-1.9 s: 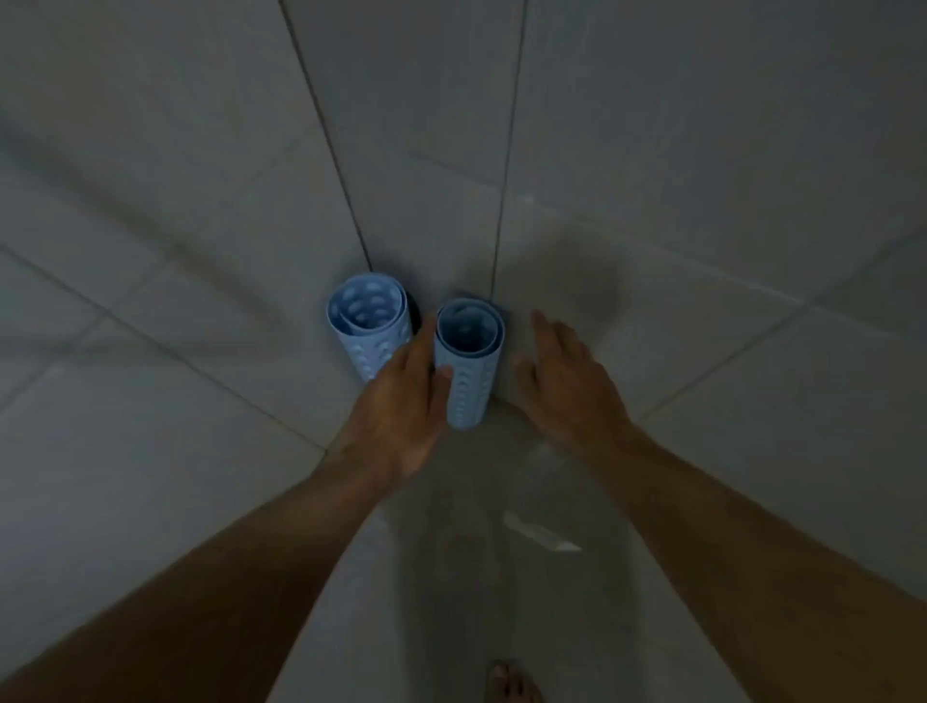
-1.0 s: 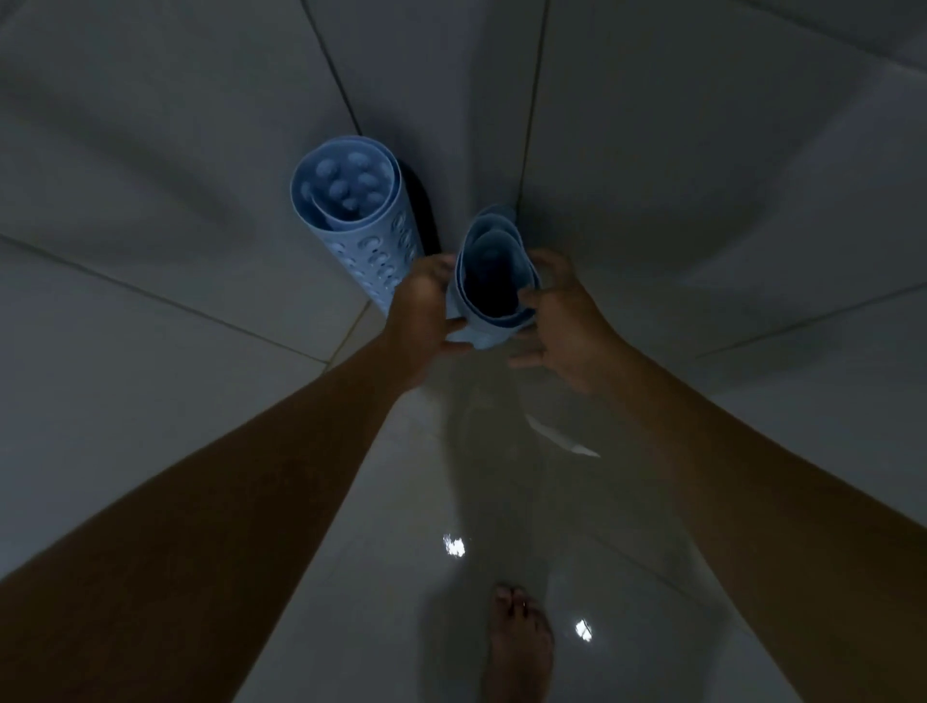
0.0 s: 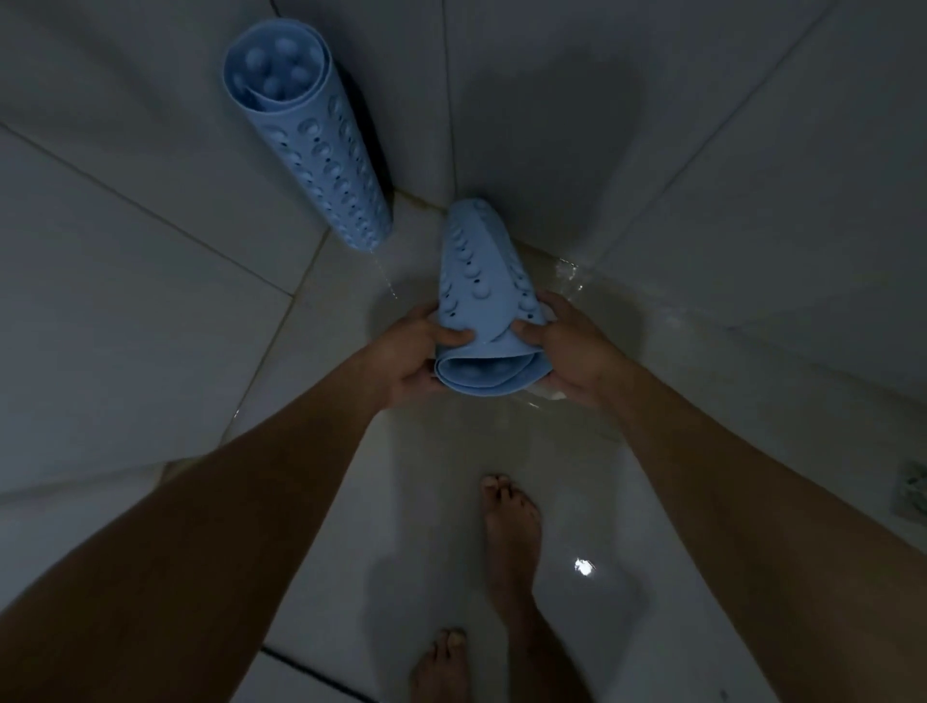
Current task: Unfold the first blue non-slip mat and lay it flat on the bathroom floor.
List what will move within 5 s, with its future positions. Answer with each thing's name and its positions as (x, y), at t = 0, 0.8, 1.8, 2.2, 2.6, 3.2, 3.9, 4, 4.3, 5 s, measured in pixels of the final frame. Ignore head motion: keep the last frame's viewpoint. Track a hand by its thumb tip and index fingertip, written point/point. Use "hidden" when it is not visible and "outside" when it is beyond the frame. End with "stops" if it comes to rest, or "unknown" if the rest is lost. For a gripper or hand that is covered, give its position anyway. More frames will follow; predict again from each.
blue non-slip bath mat: (485, 297) (662, 479) (606, 492) (598, 499) (583, 488) (560, 458) (557, 454) (557, 454) (568, 460) (596, 473)
left hand: (482, 339)/(482, 308) (623, 554)/(605, 469) (606, 450)/(589, 416) (574, 465)/(573, 422) (558, 472)/(551, 437) (540, 444)/(517, 405) (535, 437)/(517, 398) (535, 436)/(520, 398) (548, 448)/(548, 416) (594, 476)/(590, 442)
right hand: (510, 323)/(514, 296) (670, 546)/(701, 492) (626, 483)/(636, 442) (598, 497)/(651, 459) (591, 496)/(630, 458) (573, 470)/(610, 434) (579, 470)/(617, 434) (578, 470)/(616, 433) (603, 482)/(621, 445) (643, 506)/(663, 474)

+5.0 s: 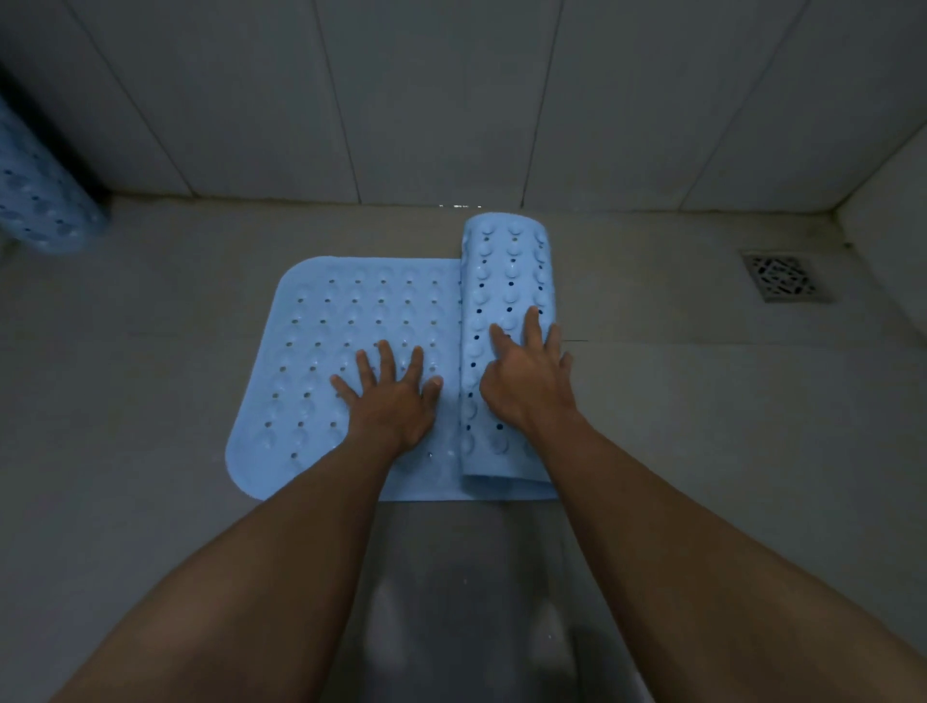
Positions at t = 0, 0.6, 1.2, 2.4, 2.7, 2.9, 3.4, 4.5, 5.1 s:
blue non-slip bath mat: (427, 365) (451, 373) (452, 372) (478, 374) (491, 374) (494, 374) (508, 362) stops
left hand: (433, 378)/(414, 344) (474, 385)/(449, 349) (515, 391)/(486, 350) (592, 398)/(576, 355) (639, 396)/(594, 352) (645, 399)/(600, 350) (645, 397)/(603, 348) (378, 299)/(359, 267) (375, 295)/(353, 264)
right hand: (492, 364)/(498, 318) (547, 386)/(569, 348) (568, 414)/(599, 356) (653, 424)/(665, 364) (697, 426)/(718, 356) (704, 426)/(708, 388) (674, 435)/(711, 374) (419, 307)/(439, 270) (416, 300)/(426, 266)

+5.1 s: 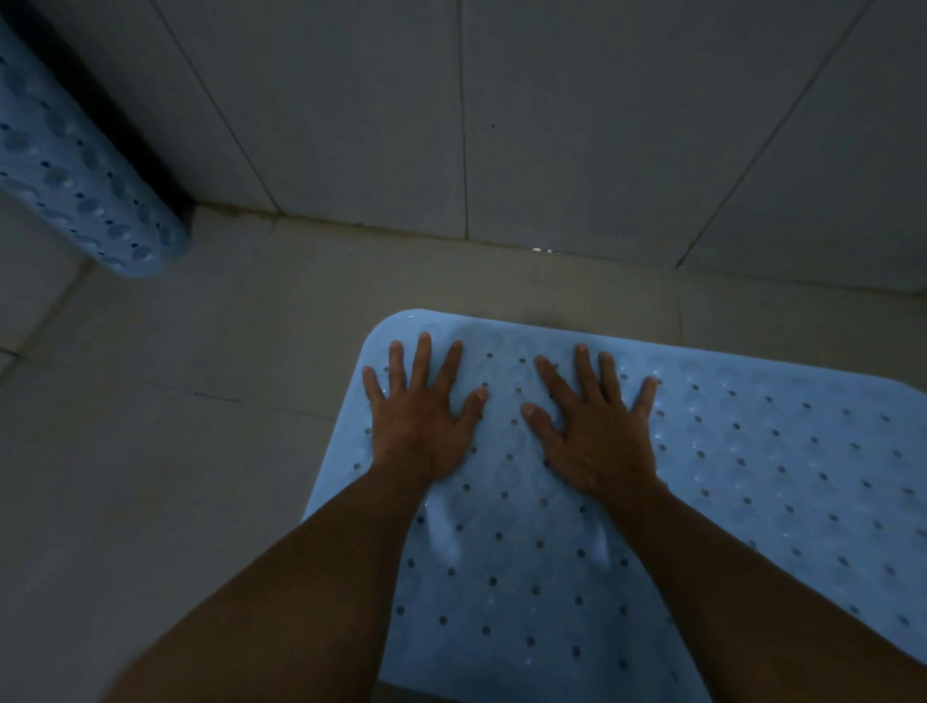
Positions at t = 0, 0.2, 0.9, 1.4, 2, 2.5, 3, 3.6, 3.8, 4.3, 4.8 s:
left hand: (478, 387)/(453, 337) (480, 387)/(453, 336) (489, 384)/(458, 332) (633, 413)/(616, 354) (795, 457)/(747, 386) (792, 445)/(736, 384) (780, 436)/(725, 377) (469, 536)/(444, 467) (439, 548)/(420, 481) (453, 545)/(422, 476) (463, 548)/(432, 475)
right hand: (532, 404)/(547, 352) (532, 402)/(548, 351) (544, 400)/(551, 351) (773, 430)/(826, 387) (838, 465)/(866, 418) (841, 458)/(860, 417) (844, 460)/(872, 421) (552, 581)/(602, 506) (523, 577)/(568, 514) (545, 566)/(561, 507) (567, 593)/(589, 522)

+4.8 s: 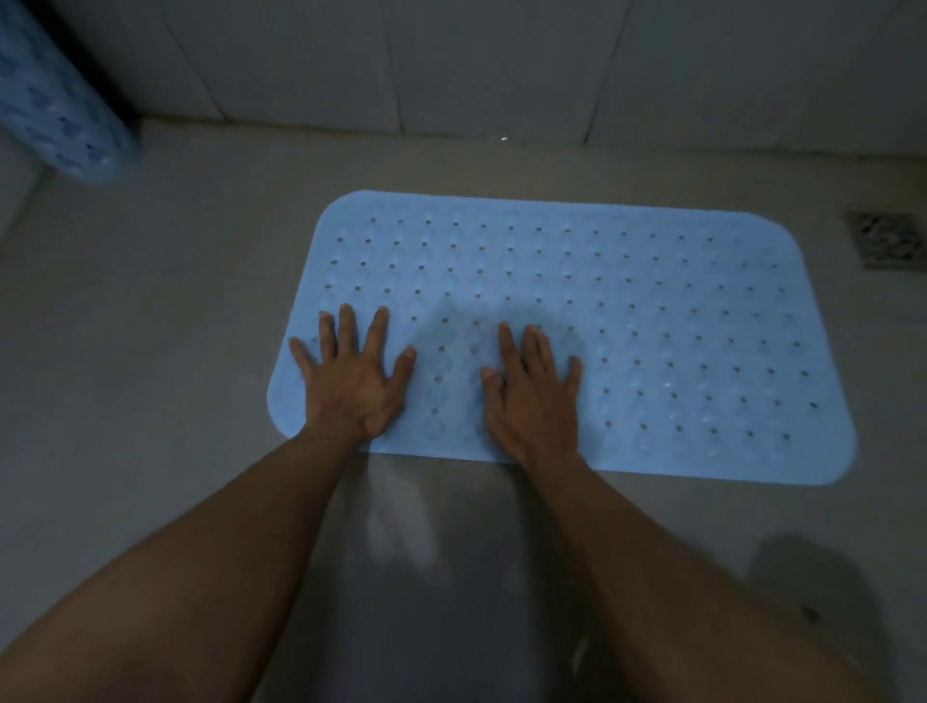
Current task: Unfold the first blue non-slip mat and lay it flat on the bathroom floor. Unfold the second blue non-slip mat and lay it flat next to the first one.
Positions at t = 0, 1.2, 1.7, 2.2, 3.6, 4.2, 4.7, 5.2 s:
blue non-slip bath mat: (55, 101) (55, 101) (55, 101) (55, 101) outside outside (45, 100) (47, 145)
left hand: (408, 351)/(380, 308) (665, 366)/(636, 317) (671, 360)/(639, 309) (532, 291)/(507, 247) outside outside outside outside
right hand: (490, 372)/(506, 327) (734, 379)/(734, 342) (734, 378)/(741, 335) (650, 322)/(671, 262) outside outside outside/(10, 75) outside

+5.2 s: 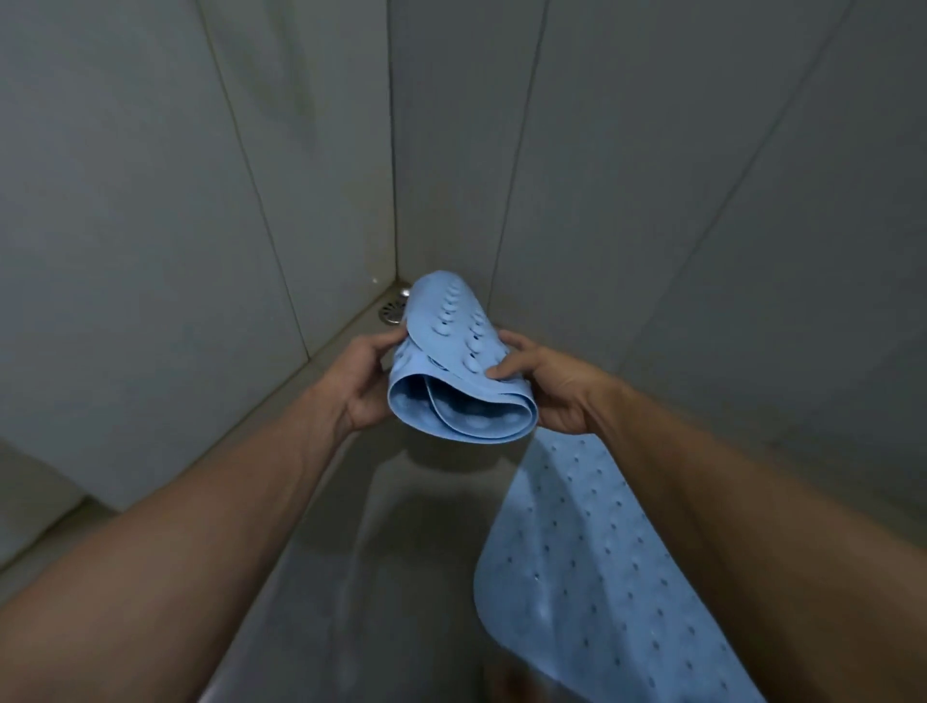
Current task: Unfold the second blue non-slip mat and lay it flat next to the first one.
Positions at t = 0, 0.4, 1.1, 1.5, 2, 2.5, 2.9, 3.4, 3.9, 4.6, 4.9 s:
blue non-slip bath mat: (458, 359) (558, 417) outside outside outside outside outside outside outside outside outside
left hand: (418, 333)/(443, 346) (508, 381)/(507, 382) outside/(610, 645) outside/(622, 695) outside outside outside outside outside outside outside
right hand: (486, 377)/(476, 339) (582, 460)/(584, 385) outside/(690, 587) outside outside outside outside outside outside outside outside

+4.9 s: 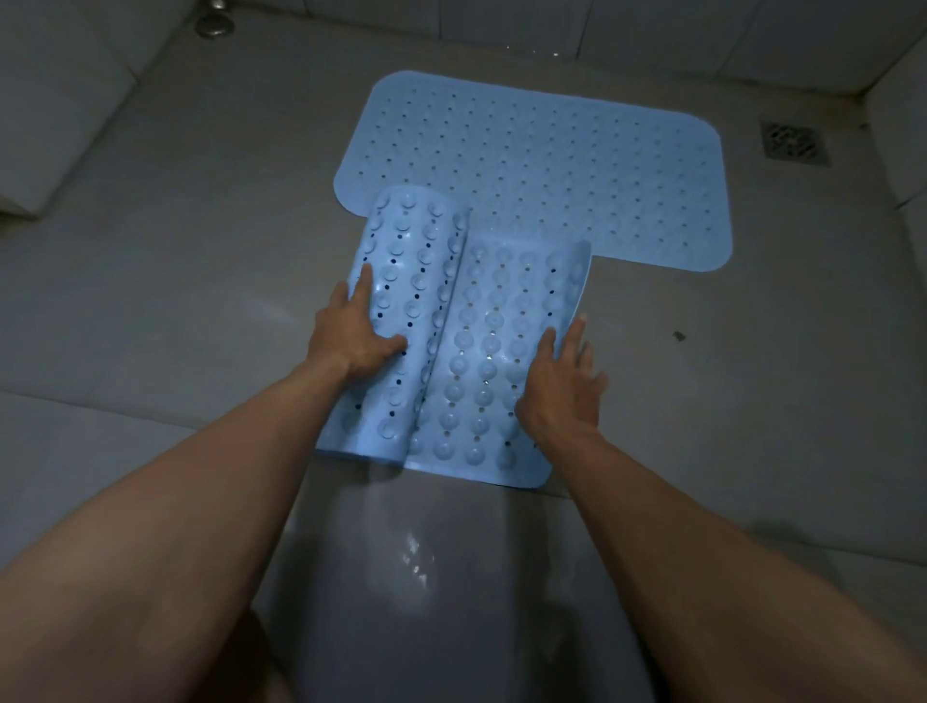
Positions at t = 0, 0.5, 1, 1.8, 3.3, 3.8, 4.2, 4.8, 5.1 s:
blue non-slip bath mat: (452, 345) (451, 344) (424, 342) (477, 359) (511, 363) (491, 352) (488, 352) (508, 355) (518, 357)
left hand: (406, 338)/(363, 264) (411, 343)/(360, 269) (368, 335)/(332, 289) (381, 345)/(349, 299) (394, 346)/(346, 306) (396, 352)/(350, 305) (398, 353)/(354, 305) (405, 356)/(357, 305) (400, 357)/(349, 308)
right hand: (528, 398)/(556, 329) (446, 403)/(494, 345) (453, 405)/(502, 350) (492, 413)/(545, 357) (461, 414)/(502, 350) (520, 397)/(584, 342) (530, 402)/(589, 347) (542, 405)/(597, 353) (544, 409)/(599, 353)

